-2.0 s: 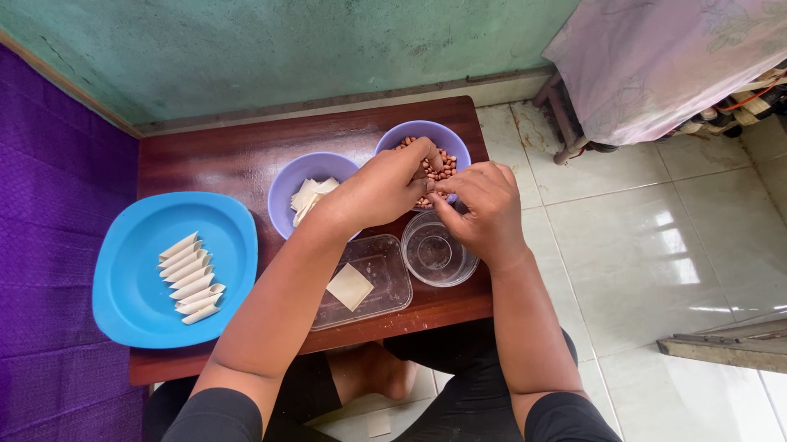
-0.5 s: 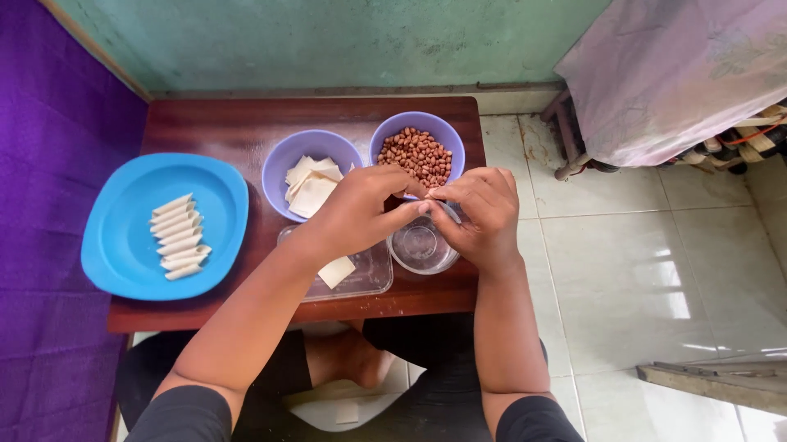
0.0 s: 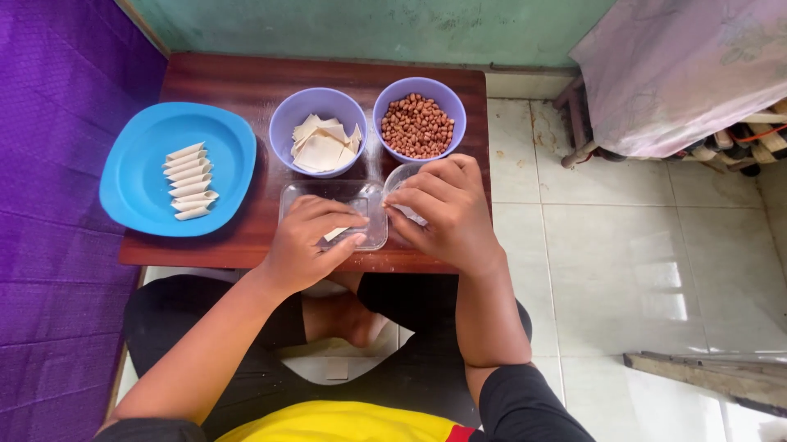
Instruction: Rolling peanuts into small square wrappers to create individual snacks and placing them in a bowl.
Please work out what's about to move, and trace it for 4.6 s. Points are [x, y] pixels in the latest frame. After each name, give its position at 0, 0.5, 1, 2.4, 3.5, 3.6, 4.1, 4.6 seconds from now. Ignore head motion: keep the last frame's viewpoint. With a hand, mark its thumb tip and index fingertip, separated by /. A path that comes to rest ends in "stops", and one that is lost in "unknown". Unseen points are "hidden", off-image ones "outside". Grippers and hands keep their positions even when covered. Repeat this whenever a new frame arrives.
small square dough wrapper: [334, 232] [334, 232] [332, 219] stops
pinch of peanuts: [384, 205] [353, 227] hidden hidden hidden hidden hidden hidden
left hand: [362, 237]/[364, 224] [335, 241]/[324, 223] [334, 238]/[327, 220] [333, 233]/[328, 226] [329, 233]/[330, 231] stops
right hand: [388, 201]/[390, 200] [351, 232]/[354, 224] [337, 241]/[340, 233] [339, 237]/[341, 234] stops

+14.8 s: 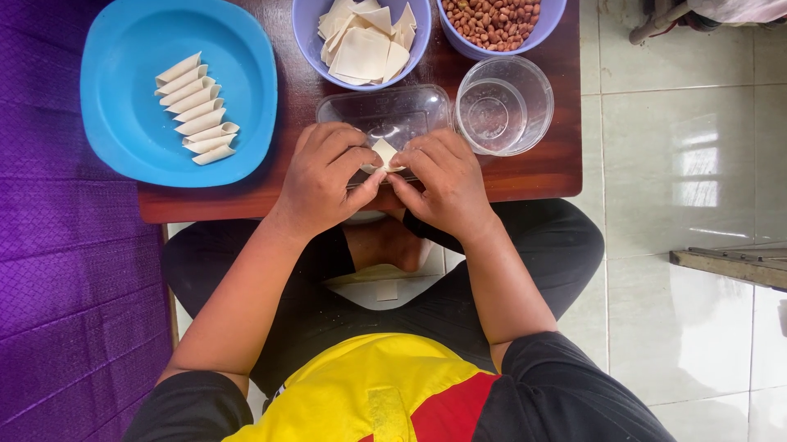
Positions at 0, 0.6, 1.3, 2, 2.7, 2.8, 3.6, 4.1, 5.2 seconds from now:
small square dough wrapper: [384, 157] [385, 161] [386, 168] [382, 169] stops

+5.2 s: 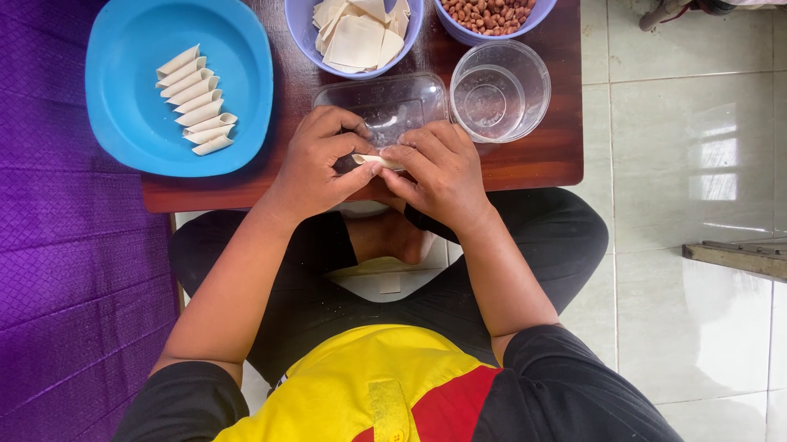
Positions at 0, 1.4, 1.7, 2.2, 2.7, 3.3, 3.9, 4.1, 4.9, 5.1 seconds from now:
small square dough wrapper: [376, 161] [421, 129] [435, 121] [429, 112] [426, 111] [433, 128] stops
left hand: [381, 164]/[370, 158] [425, 130]/[408, 126] [440, 128]/[426, 118] [429, 118]/[420, 110] [424, 113]/[416, 108] [434, 125]/[423, 125] [439, 135]/[432, 124] [437, 130]/[430, 121] [438, 131]/[437, 121] [437, 131]/[436, 123]
right hand: [382, 162]/[387, 153] [475, 148]/[493, 117] [455, 147]/[488, 106] [441, 164]/[482, 120] [442, 158]/[479, 115] [440, 137]/[447, 99] [447, 132]/[449, 104] [443, 135]/[453, 103] [449, 150]/[446, 134] [446, 151]/[446, 137]

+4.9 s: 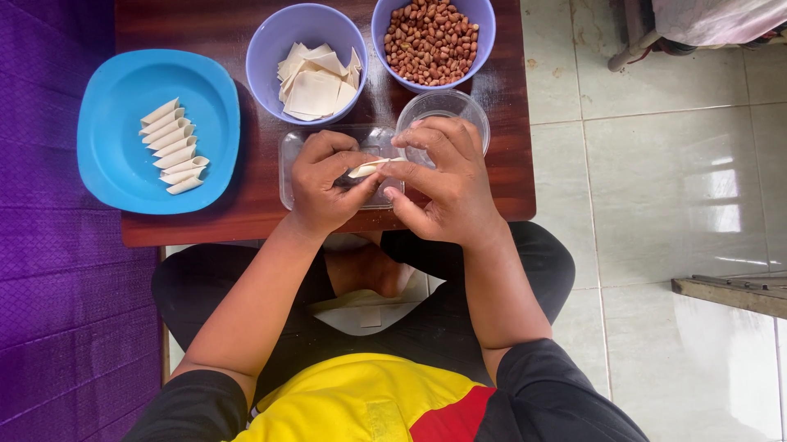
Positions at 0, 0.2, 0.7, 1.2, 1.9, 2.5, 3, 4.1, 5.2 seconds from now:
right hand: [383, 186]/[380, 172] [382, 187]/[380, 174] [389, 181]/[392, 170] [407, 168]/[418, 149] [398, 171]/[418, 148] [378, 185]/[377, 150] [383, 176]/[377, 159] [383, 172]/[374, 157] [384, 173]/[389, 167]

